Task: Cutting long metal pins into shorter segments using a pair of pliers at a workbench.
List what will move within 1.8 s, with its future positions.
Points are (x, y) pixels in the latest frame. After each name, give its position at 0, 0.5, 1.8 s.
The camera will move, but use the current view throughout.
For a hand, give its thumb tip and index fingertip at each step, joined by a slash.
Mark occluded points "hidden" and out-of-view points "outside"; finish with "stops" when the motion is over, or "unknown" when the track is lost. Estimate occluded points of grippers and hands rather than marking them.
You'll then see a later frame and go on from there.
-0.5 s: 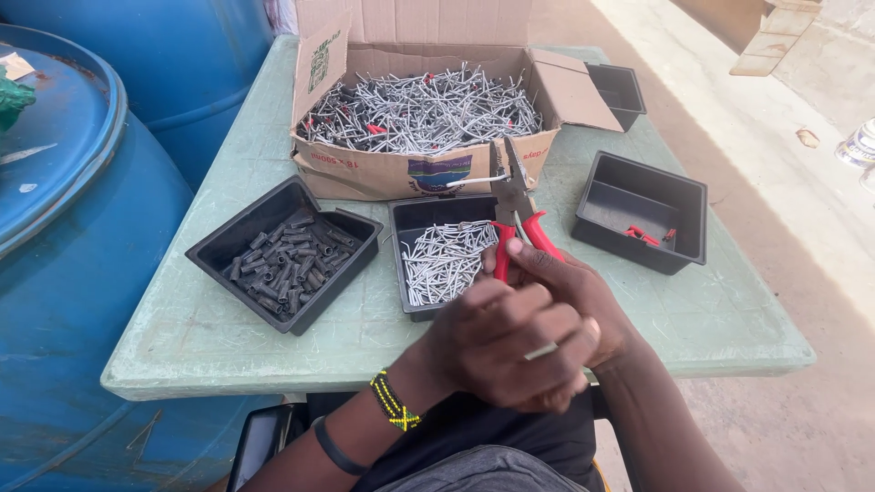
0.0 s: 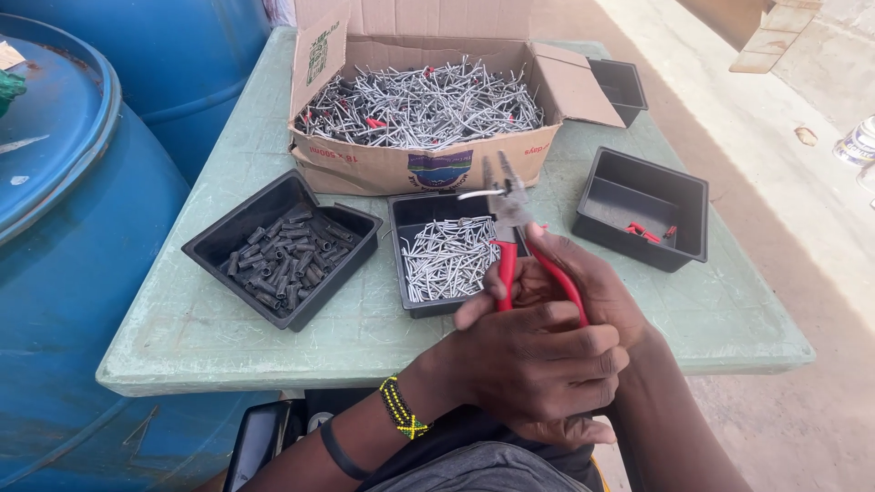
red-handled pliers: (514, 232) (511, 238) (536, 233)
left hand: (613, 438)/(596, 382) (637, 431)/(594, 387) (636, 373)/(614, 363)
right hand: (529, 227)/(479, 312) (511, 242)/(508, 289) (537, 245)/(517, 265)

